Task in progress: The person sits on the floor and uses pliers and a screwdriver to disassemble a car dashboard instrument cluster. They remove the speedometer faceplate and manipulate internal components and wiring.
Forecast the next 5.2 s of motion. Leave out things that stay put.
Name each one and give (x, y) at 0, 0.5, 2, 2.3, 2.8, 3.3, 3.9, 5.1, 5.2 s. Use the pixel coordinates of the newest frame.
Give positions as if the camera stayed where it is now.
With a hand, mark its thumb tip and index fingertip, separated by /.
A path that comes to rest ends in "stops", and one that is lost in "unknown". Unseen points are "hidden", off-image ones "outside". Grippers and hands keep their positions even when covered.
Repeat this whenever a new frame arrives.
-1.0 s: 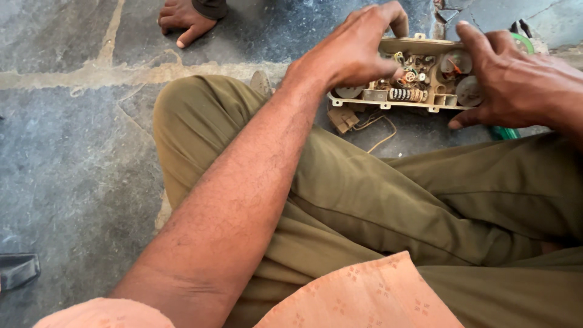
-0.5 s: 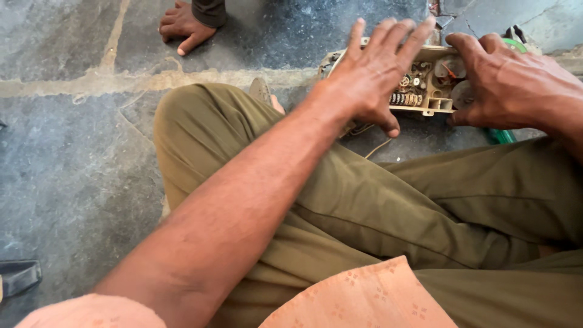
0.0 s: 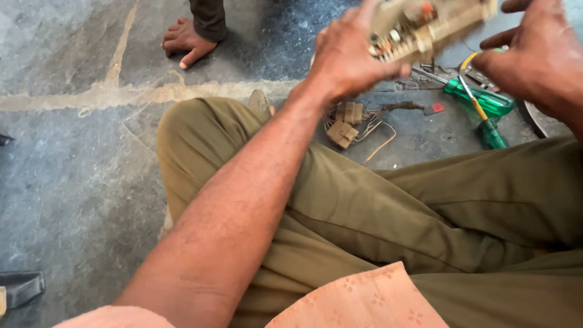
beige instrument cluster with wiring harness: (419, 29) (377, 46) (423, 66) (432, 69) (422, 53) (373, 31) (364, 39) (381, 56) (384, 57)
small white plastic piece: hidden hidden hidden hidden hidden (488, 21) (449, 124) stops
left hand: (405, 75)/(383, 5) outside/(380, 9) outside/(446, 28) (411, 1)/(457, 35) outside/(441, 16) outside outside outside/(395, 4) outside/(397, 7)
right hand: (474, 61)/(511, 7) (503, 39)/(499, 38) outside/(452, 5) (457, 22)/(427, 30) (492, 28)/(455, 20) (495, 19)/(470, 5) (454, 78)/(465, 54) (421, 33)/(438, 19) (423, 21)/(442, 19)

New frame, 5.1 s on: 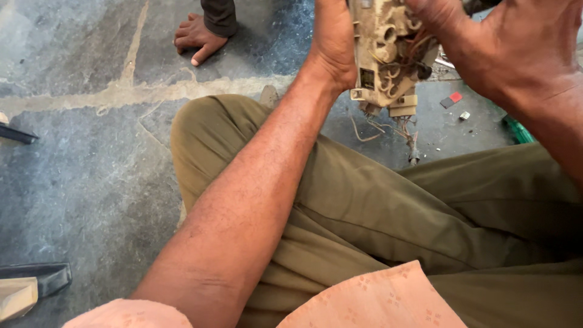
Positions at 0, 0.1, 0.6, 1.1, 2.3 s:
beige instrument cluster with wiring harness: (392, 46) (395, 47) (397, 44) (396, 44) (386, 34)
green screwdriver with yellow-sleeved shaft: (515, 127) (515, 127) (515, 127) (515, 127) (501, 118)
right hand: (434, 20)/(453, 4) (437, 7)/(457, 4) (458, 12)/(479, 18) (441, 36)/(467, 41) (504, 130)/(533, 121)

